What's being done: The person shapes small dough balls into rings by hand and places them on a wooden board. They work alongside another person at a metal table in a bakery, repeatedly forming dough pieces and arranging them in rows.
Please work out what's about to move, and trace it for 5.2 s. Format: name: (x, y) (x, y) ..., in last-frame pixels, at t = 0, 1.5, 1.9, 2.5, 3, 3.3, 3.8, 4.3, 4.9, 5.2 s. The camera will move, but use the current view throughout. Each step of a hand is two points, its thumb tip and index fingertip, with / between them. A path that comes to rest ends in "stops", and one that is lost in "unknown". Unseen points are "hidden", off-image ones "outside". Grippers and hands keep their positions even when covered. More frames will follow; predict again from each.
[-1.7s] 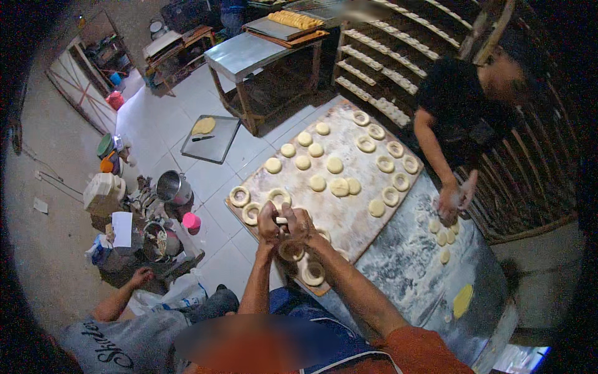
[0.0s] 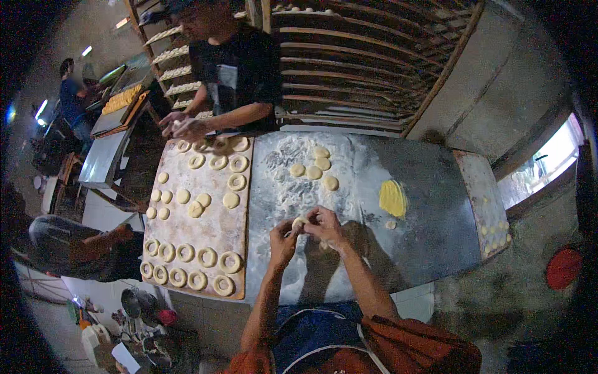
pale dough piece: (299, 223) (292, 234) (264, 237) (237, 229) stops
pale dough piece: (324, 245) (324, 245) (324, 245) (324, 245) (325, 243) (325, 233) (346, 238) (350, 236) (327, 237) (304, 240)
left hand: (297, 224)/(296, 223) (278, 226)/(283, 234) (254, 227)/(259, 235) (226, 222)/(223, 219) (244, 225)/(239, 217) (319, 235)/(319, 235) (341, 236)/(341, 234) (332, 231)/(329, 229) (308, 227)/(314, 234) (287, 229)/(295, 235)
right hand: (305, 225)/(309, 215) (293, 219)/(288, 233) (260, 225)/(269, 242) (256, 236)/(262, 214) (329, 243)/(334, 237) (326, 241)/(330, 231) (346, 246)/(347, 223) (359, 218)/(351, 235) (330, 225)/(325, 238) (306, 227)/(311, 241)

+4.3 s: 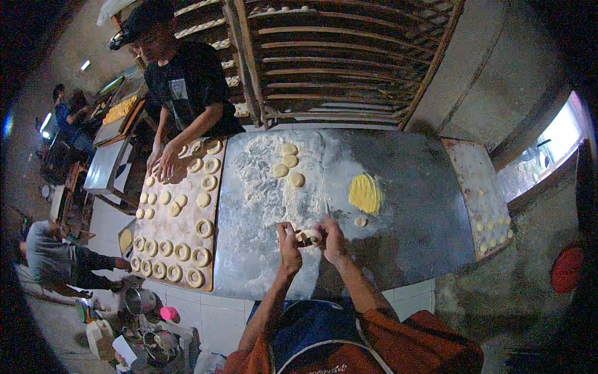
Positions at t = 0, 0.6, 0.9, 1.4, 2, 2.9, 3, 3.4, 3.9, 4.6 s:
pale dough piece: (308, 236) (287, 237) (265, 240) (217, 240) (185, 227) stops
pale dough piece: (181, 200) (181, 200) (181, 200) (181, 200) (181, 200) (256, 209) (252, 213) (266, 226) (282, 232) (265, 232)
pale dough piece: (174, 209) (174, 209) (174, 209) (174, 209) (173, 209) (244, 239) stops
left hand: (292, 231)/(291, 228) (268, 226)/(277, 234) (249, 228)/(259, 235) (209, 232)/(214, 234) (181, 215)/(175, 208) (247, 223)/(241, 217) (248, 221)/(247, 216) (267, 226)/(269, 226) (282, 238)/(272, 227) (251, 222)/(259, 228)
right hand: (321, 217)/(314, 235) (290, 225)/(290, 238) (268, 227)/(276, 241) (215, 235)/(225, 241) (190, 206)/(184, 194) (262, 211)/(266, 207) (260, 216)/(265, 209) (273, 231)/(278, 210) (291, 217)/(287, 229) (266, 219)/(270, 233)

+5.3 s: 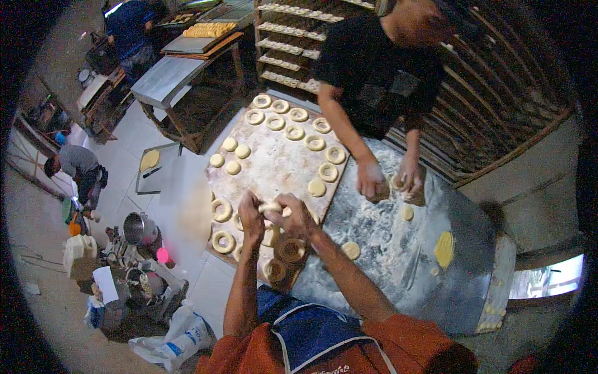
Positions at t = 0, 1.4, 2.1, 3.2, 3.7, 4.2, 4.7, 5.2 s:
pale dough piece: (270, 208) (247, 189) stops
pale dough piece: (350, 250) (378, 265) (398, 278) (328, 240) (229, 181) (231, 182) (234, 183) (236, 184)
pale dough piece: (233, 167) (233, 167) (233, 167) (233, 167) (233, 167) (233, 167) (234, 166) (332, 216)
pale dough piece: (217, 160) (217, 160) (217, 160) (217, 160) (217, 160) (217, 160) (218, 160) (259, 200)
left hand: (255, 199)/(257, 202) (377, 269)/(377, 265) (393, 265)/(390, 264) (312, 227)/(320, 235) (229, 178)/(226, 180) (235, 181)/(227, 182) (216, 163)/(214, 156) (268, 199)/(263, 190)
right hand: (275, 214)/(276, 205) (378, 274)/(393, 256) (413, 263)/(393, 271) (333, 228)/(326, 238) (245, 185)/(251, 174) (255, 201)/(253, 193) (238, 170)/(236, 162) (328, 216)/(333, 212)

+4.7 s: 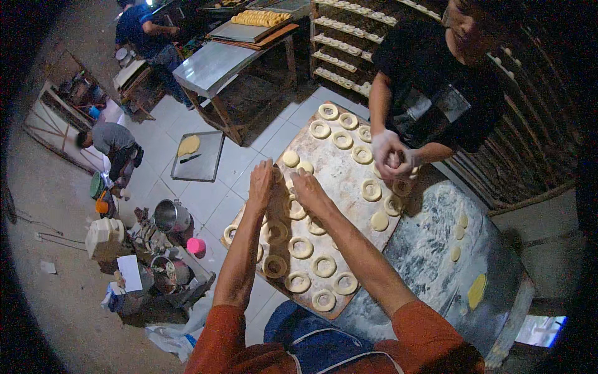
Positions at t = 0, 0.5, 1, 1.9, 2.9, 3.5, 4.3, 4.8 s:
pale dough piece: (292, 183) (389, 251) (424, 271) (440, 308) (389, 283) (273, 194) stops
pale dough piece: (274, 173) (322, 232) (411, 295) (411, 295) (411, 295) (411, 295) (417, 296) (432, 306)
left hand: (271, 175)/(270, 167) (330, 229)/(326, 220) (418, 275)/(415, 270) (433, 298)/(431, 293) (380, 268)/(378, 272) (258, 179)/(255, 184) (372, 264)/(371, 256) (427, 306)/(426, 301)
right hand: (297, 188)/(295, 178) (384, 250)/(389, 246) (421, 271)/(428, 266) (454, 292)/(436, 299) (386, 273)/(384, 283) (286, 202)/(295, 181) (416, 299)/(422, 295) (426, 307)/(435, 302)

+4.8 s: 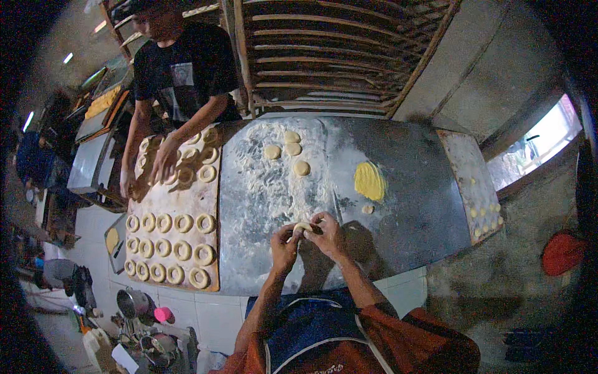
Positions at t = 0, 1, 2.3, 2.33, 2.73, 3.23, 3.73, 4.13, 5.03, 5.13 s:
pale dough piece: (303, 227) (306, 229) (205, 195) stops
pale dough piece: (302, 168) (302, 168) (302, 168) (302, 168) (305, 165) (283, 199) (308, 220) (314, 220) (238, 226) (231, 222)
left hand: (299, 230)/(300, 227) (283, 223)/(291, 227) (193, 190)/(193, 193) (196, 189)/(193, 190) (208, 194)/(201, 192) (281, 204)/(280, 202) (305, 218)/(302, 216) (289, 217)/(292, 212) (228, 214)/(240, 222) (228, 214)/(233, 221)
right hand: (306, 232)/(313, 222) (310, 217)/(305, 229) (213, 202)/(222, 185) (218, 201)/(226, 179) (305, 170)/(313, 164) (292, 206)/(295, 192) (311, 228)/(304, 209) (329, 200)/(316, 214) (244, 213)/(256, 224) (231, 216)/(245, 226)

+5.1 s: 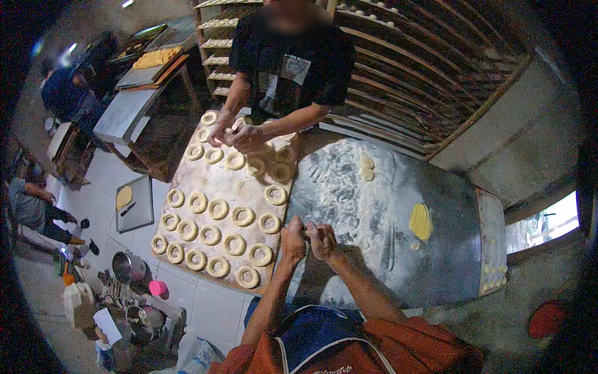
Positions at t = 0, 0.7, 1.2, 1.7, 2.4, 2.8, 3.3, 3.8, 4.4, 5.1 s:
pale dough piece: (307, 231) (251, 193) stops
pale dough piece: (367, 175) (367, 175) (364, 182) (380, 237) (401, 262) (378, 248) (322, 235) (234, 208) (225, 183) hidden
left hand: (300, 221)/(300, 228) (230, 184)/(228, 183) (283, 217)/(283, 213) (366, 233)/(366, 231) (385, 264)/(383, 250) (365, 241)/(356, 239) (291, 219)/(303, 229) (228, 196)/(232, 204) (225, 181)/(219, 180) (330, 261)/(334, 242)
right hand: (304, 224)/(312, 236) (274, 199)/(285, 182) (362, 185)/(369, 180) (371, 241)/(379, 230) (400, 254)/(390, 241) (377, 234)/(364, 250) (329, 218)/(323, 231) (242, 201)/(245, 207) (290, 225)/(294, 209) (331, 220)/(303, 219)

